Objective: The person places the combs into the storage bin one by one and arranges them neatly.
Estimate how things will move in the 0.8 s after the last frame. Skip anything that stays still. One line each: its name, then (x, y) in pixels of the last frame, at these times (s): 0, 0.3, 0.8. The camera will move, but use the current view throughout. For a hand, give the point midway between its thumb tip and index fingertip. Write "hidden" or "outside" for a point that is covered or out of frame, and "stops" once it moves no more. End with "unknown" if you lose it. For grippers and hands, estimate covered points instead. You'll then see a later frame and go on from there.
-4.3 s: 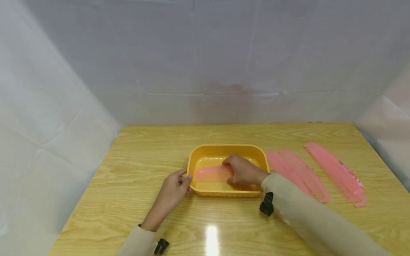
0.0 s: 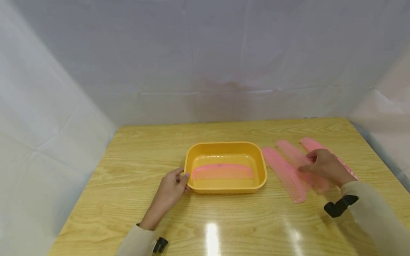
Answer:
pink plastic comb: (302, 165) (300, 159) (289, 151)
right hand: (292, 167) (289, 159) (279, 150)

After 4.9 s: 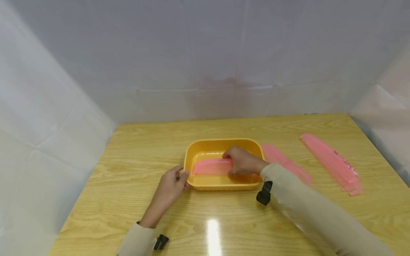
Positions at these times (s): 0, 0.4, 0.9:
right hand: (219, 165) (220, 166) (224, 156)

